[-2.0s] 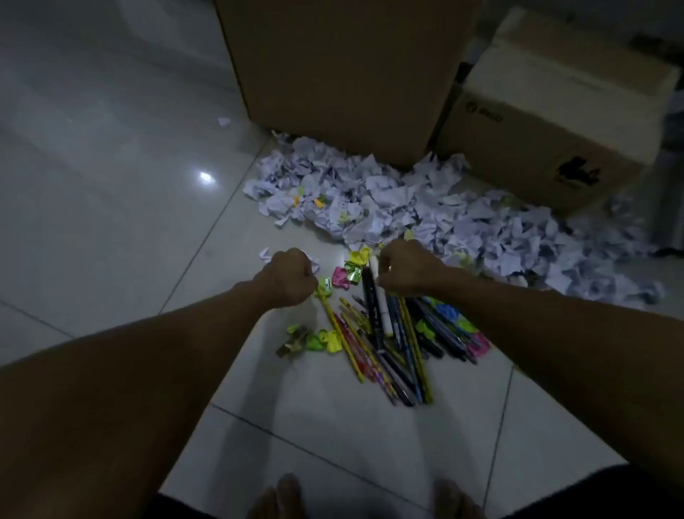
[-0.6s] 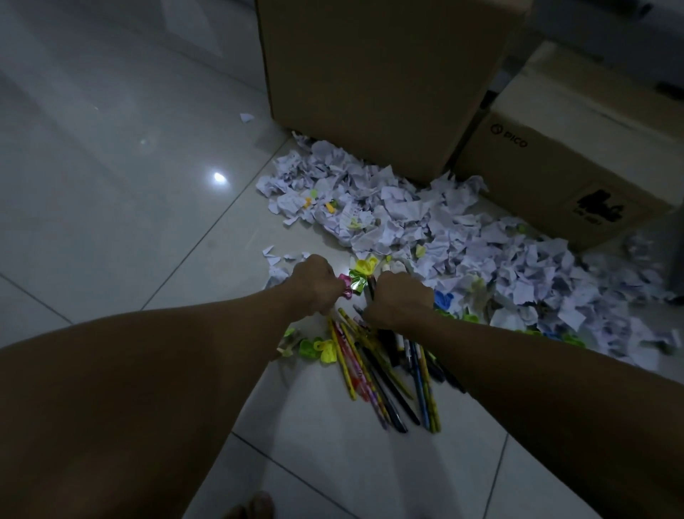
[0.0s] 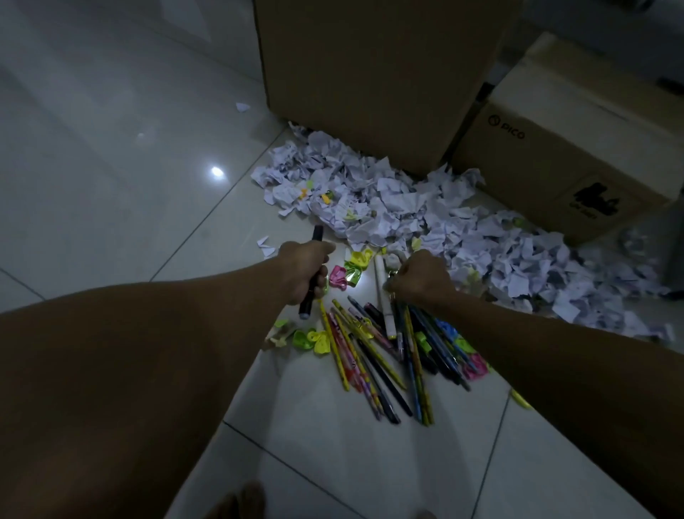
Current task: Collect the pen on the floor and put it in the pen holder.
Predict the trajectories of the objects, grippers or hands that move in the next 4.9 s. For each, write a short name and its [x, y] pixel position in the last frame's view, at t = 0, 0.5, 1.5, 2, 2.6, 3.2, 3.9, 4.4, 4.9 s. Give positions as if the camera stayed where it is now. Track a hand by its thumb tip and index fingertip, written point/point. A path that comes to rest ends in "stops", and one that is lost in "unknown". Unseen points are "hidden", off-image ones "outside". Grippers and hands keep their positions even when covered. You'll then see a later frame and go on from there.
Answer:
bunch of yellow pencils and pens with a black marker: [312, 272] [301, 278] [318, 276] [324, 282] [393, 287] [395, 301] [305, 305] stops
left hand: [332, 249]/[325, 262] [332, 263]/[315, 270] [346, 266]/[340, 274] [350, 271]/[345, 282] [447, 286]/[416, 288] [427, 299]/[417, 301] [336, 299]/[323, 298] stops
right hand: [386, 288]/[404, 286] [367, 282]/[391, 271] [391, 330]/[420, 315] [406, 304]/[421, 309] [439, 274]/[425, 278] [423, 265]/[418, 278] [385, 316]/[406, 294] [388, 298]/[395, 299] [397, 328]/[402, 306]

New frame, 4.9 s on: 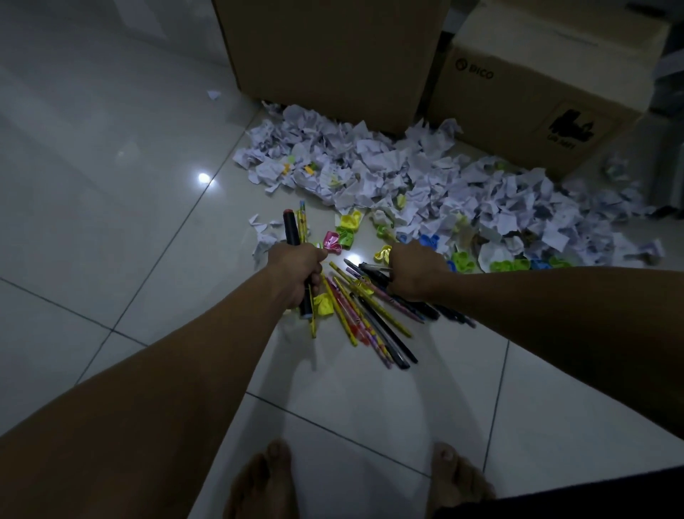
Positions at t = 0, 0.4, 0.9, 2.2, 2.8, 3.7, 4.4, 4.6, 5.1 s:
bunch of yellow pencils and pens with a black marker: [300, 265] [295, 263] [309, 278] [308, 285] [287, 287] [283, 289] [281, 278] [297, 277] [397, 288]
bunch of red, yellow and black pens and pencils: [372, 321] [372, 321] [375, 313] [409, 309] [367, 306] [359, 305] [360, 317] [389, 309] [478, 302]
left hand: [326, 259]/[317, 258] [325, 257]/[320, 258] [336, 267]/[329, 271] [327, 271]/[315, 277] [309, 271]/[312, 273] [304, 275]/[309, 274] [313, 256]/[297, 265] [331, 261]/[318, 269] [391, 296]/[397, 283]
right hand: [394, 280]/[396, 259] [375, 241]/[392, 258] [378, 304]/[399, 302] [396, 300]/[398, 311] [349, 324]/[384, 299] [355, 325]/[369, 311] [361, 326]/[369, 316] [369, 308]/[377, 306] [465, 293]/[462, 289]

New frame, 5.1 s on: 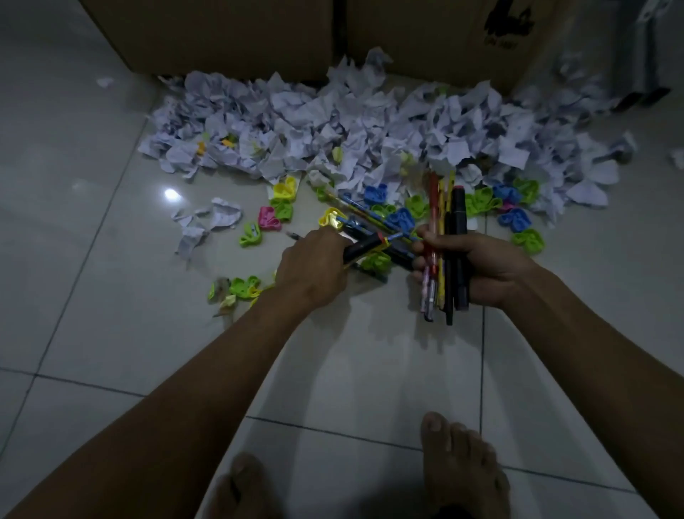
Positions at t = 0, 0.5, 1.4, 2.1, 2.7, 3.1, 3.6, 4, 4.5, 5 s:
bunch of yellow pencils and pens with a black marker: [353, 251] [354, 251] [330, 253] [304, 267] [316, 261] [342, 249] [340, 250] [321, 231] [328, 137] [372, 150]
bunch of red, yellow and black pens and pencils: [445, 246] [479, 250] [461, 246] [387, 209] [429, 193] [487, 207] [505, 220] [490, 218] [431, 246] [425, 228]
left hand: [347, 262]/[351, 246] [353, 261]/[358, 245] [360, 231]/[353, 234] [337, 241]/[322, 253] [349, 233]/[336, 247] [382, 217]/[356, 231] [361, 223]/[350, 231] [335, 205]/[342, 216] [351, 121]/[345, 121] [404, 137]/[407, 134]
right hand: [421, 238]/[418, 234] [447, 245]/[456, 236] [422, 225]/[432, 236] [372, 218]/[391, 211] [394, 198]/[413, 190] [454, 186]/[448, 191] [483, 194]/[477, 201] [472, 197]/[460, 197] [411, 228]/[414, 228] [395, 216]/[387, 212]

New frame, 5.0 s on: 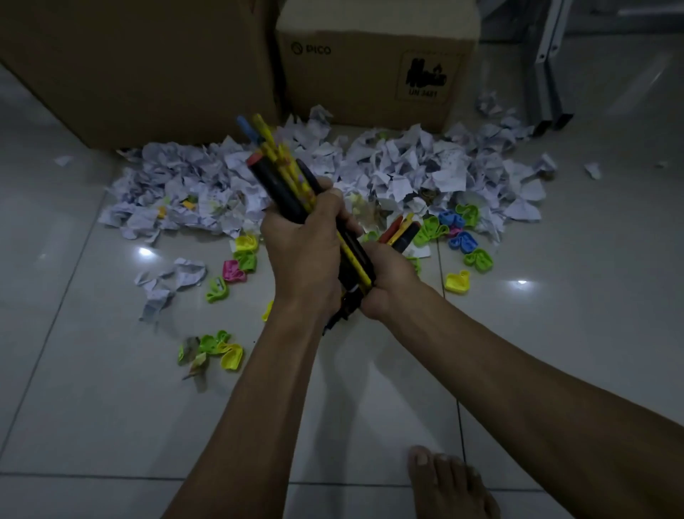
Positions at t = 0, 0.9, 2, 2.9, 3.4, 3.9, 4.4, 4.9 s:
bunch of yellow pencils and pens with a black marker: [307, 205] [243, 187] [303, 260] [311, 196] outside hidden hidden hidden
bunch of red, yellow and black pens and pencils: [379, 262] [377, 237] [379, 186] [414, 112] outside hidden hidden hidden
left hand: [334, 191]/[335, 189] [295, 171]/[285, 191] [333, 233]/[357, 226] [342, 167]/[339, 186] outside unknown
right hand: [349, 255]/[342, 251] [355, 219]/[359, 222] [331, 185]/[345, 186] [363, 115]/[371, 127] outside unknown

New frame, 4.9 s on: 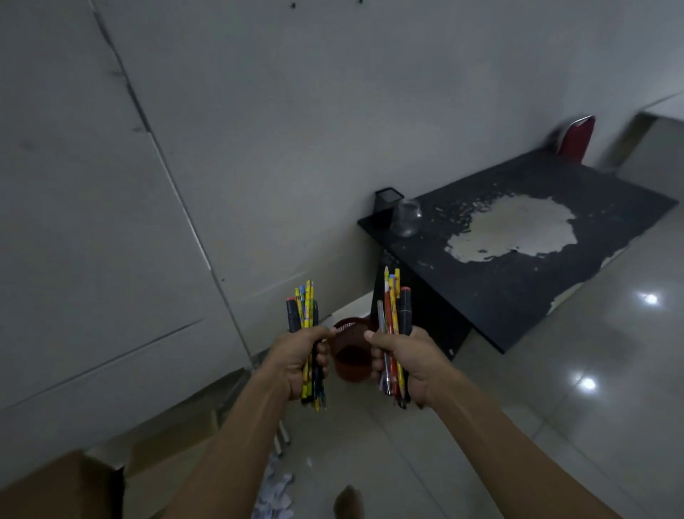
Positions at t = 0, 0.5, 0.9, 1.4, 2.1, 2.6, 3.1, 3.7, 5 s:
bunch of yellow pencils and pens with a black marker: [308, 345] [347, 236] [357, 211] [349, 226] [342, 227] [353, 203] [370, 185] [378, 197] [386, 192]
bunch of red, yellow and black pens and pencils: [394, 337] [420, 234] [430, 182] [410, 183] [400, 192] [393, 195] [394, 200] [393, 203] [394, 184]
left hand: [337, 332]/[323, 337] [374, 212]/[365, 213] [382, 183]/[375, 185] [371, 195]/[367, 196] [361, 196]/[359, 196] [373, 172]/[373, 177] [386, 158]/[379, 165] [392, 176]/[392, 176] [402, 173]/[400, 175]
right hand: [363, 336]/[372, 337] [395, 216]/[405, 221] [410, 162]/[420, 167] [398, 165]/[403, 169] [388, 174]/[397, 171] [392, 164]/[399, 164] [396, 190]/[396, 189] [402, 198]/[397, 192] [404, 161]/[401, 152]

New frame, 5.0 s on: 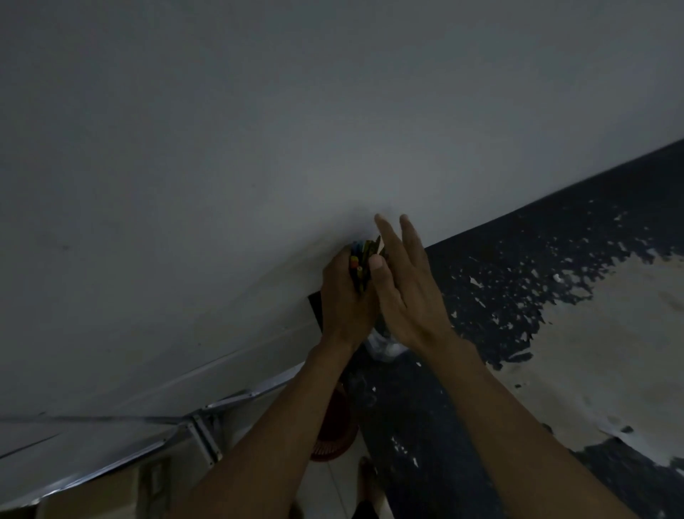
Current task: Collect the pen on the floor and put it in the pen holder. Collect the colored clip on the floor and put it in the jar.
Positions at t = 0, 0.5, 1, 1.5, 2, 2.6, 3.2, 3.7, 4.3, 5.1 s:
bunch of yellow pencils and pens with a black marker: [359, 265] [360, 256] [370, 250] [370, 250] hidden hidden hidden hidden hidden hidden
left hand: [382, 261]/[377, 261] [383, 266]/[373, 249] [275, 333]/[256, 287] outside unknown
right hand: [377, 255]/[382, 214] [353, 281]/[364, 236] [293, 298]/[291, 269] outside outside unknown

